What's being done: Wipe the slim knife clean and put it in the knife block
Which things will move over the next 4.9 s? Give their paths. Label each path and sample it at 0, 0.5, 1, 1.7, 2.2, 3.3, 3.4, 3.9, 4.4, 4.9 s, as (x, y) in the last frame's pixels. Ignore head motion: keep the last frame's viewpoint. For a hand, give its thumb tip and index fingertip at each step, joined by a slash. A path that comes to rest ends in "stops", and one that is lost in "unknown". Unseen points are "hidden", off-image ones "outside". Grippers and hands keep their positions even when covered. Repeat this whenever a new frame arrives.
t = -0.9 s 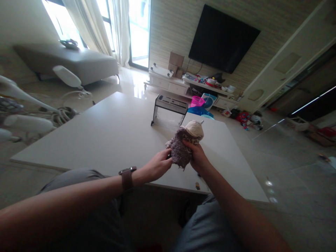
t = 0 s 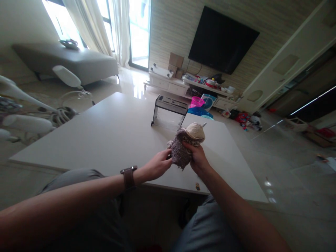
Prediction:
slim knife with black handle: (170, 155) (182, 150) (182, 150) (179, 153) stops
purple-brown and cream cloth: (186, 144) (208, 132) (213, 130) (211, 133) (208, 134) (200, 137) stops
right hand: (182, 143)/(185, 138) (206, 130)/(207, 127) (212, 128)/(211, 125) (210, 130)/(209, 127) (207, 131)/(206, 128) (199, 134)/(199, 130) (199, 133)/(199, 130) (199, 134)/(198, 131) (198, 134)/(197, 131) (197, 134)/(195, 131)

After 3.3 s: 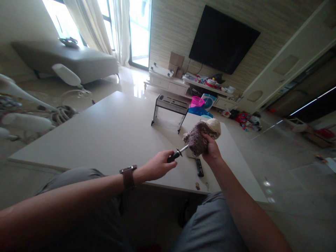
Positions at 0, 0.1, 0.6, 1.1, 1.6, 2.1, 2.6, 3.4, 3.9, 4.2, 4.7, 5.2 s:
slim knife with black handle: (180, 152) (180, 152) (180, 152) (180, 152) (180, 152) (180, 152) (179, 152) (179, 152) (179, 152) (179, 152) (179, 152) (171, 157)
purple-brown and cream cloth: (201, 137) (201, 136) (201, 137) (200, 137) (199, 137) (198, 138) (197, 138) (196, 138) (196, 138) (196, 138) (196, 138) (187, 143)
right hand: (200, 133)/(200, 130) (200, 133)/(200, 130) (200, 134)/(199, 131) (199, 134)/(198, 131) (197, 134)/(196, 131) (197, 135)/(196, 132) (196, 135)/(195, 132) (195, 135)/(195, 132) (195, 135)/(195, 132) (195, 135)/(195, 132) (195, 136)/(194, 133) (186, 140)/(187, 137)

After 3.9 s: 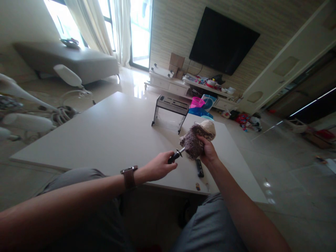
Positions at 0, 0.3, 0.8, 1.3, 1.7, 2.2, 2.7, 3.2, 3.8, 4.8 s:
slim knife with black handle: (180, 153) (179, 153) (179, 153) (172, 158) (170, 159) (182, 151) (180, 154) (170, 158) stops
purple-brown and cream cloth: (197, 139) (197, 139) (197, 139) (188, 144) (185, 146) (207, 134) (202, 136) (185, 146) stops
right hand: (196, 136)/(195, 132) (196, 136)/(195, 133) (195, 136)/(195, 133) (187, 141)/(188, 137) (181, 145)/(184, 140) (204, 132)/(205, 129) (200, 135)/(200, 132) (182, 144)/(184, 140) stops

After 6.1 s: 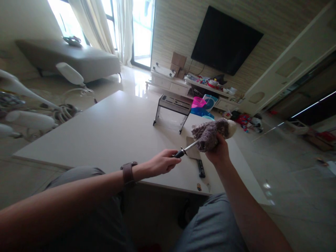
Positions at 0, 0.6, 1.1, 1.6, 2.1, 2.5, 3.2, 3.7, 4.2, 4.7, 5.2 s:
slim knife with black handle: (184, 150) (179, 150) (183, 151) (177, 151) (184, 151) (174, 150) (185, 151) (186, 152) (183, 152) (176, 154) (186, 152)
purple-brown and cream cloth: (212, 134) (194, 138) (215, 133) (192, 141) (220, 131) (186, 142) (218, 133) (224, 132) (215, 134) (191, 142) (218, 133)
left hand: (183, 160)/(177, 161) (183, 157)/(179, 159) (185, 155)/(177, 162) (187, 152)/(176, 159) (185, 155)/(177, 163) (178, 158)/(169, 161) (184, 163)/(179, 164) (185, 163)/(180, 165) (183, 164)/(177, 165) (182, 162)/(180, 162) (184, 164)/(179, 165)
right hand: (214, 131)/(210, 127) (192, 138)/(193, 135) (215, 130)/(211, 127) (188, 141)/(190, 136) (218, 128)/(214, 124) (184, 142)/(185, 139) (216, 129)/(213, 126) (221, 129)/(219, 125) (214, 131)/(211, 128) (188, 142)/(190, 139) (216, 130)/(213, 126)

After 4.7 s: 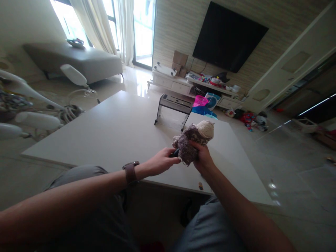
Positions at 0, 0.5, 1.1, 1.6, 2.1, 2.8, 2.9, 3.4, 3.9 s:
slim knife with black handle: (176, 153) (186, 151) (174, 153) (183, 149) (185, 152) (173, 154) (173, 154) (180, 148) (182, 151)
purple-brown and cream cloth: (192, 141) (219, 132) (187, 142) (198, 136) (216, 133) (187, 141) (187, 141) (193, 137) (210, 133)
left hand: (182, 161)/(181, 161) (184, 163)/(180, 164) (183, 159)/(179, 161) (184, 161)/(179, 159) (184, 164)/(178, 163) (179, 155)/(177, 160) (180, 155)/(177, 160) (183, 151)/(177, 157) (183, 156)/(177, 161)
right hand: (188, 141)/(190, 138) (217, 129)/(214, 125) (185, 142)/(185, 140) (195, 134)/(195, 132) (215, 129)/(212, 126) (184, 141)/(186, 137) (183, 142)/(186, 138) (190, 135)/(192, 132) (209, 130)/(208, 128)

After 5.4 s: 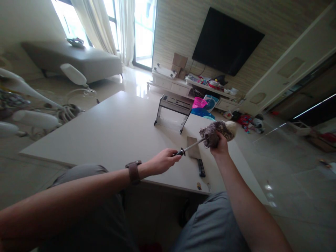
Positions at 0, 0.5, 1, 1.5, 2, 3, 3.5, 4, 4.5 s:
slim knife with black handle: (183, 151) (179, 146) (176, 149) (184, 152) (181, 144) (173, 150) (183, 149) stops
purple-brown and cream cloth: (216, 133) (197, 136) (190, 139) (219, 133) (207, 133) (187, 142) (199, 135) (219, 132) (209, 133)
left hand: (183, 157)/(176, 162) (181, 152)/(174, 157) (182, 152)/(177, 157) (184, 158)/(177, 162) (180, 148)/(178, 156) (183, 152)/(176, 158) (186, 150)/(180, 159) stops
right hand: (214, 131)/(212, 128) (195, 134)/(193, 132) (187, 137)/(188, 134) (217, 131)/(214, 127) (209, 130)/(205, 128) (185, 142)/(186, 138) (196, 135)/(198, 131) (218, 128)/(214, 125) (208, 131)/(205, 129)

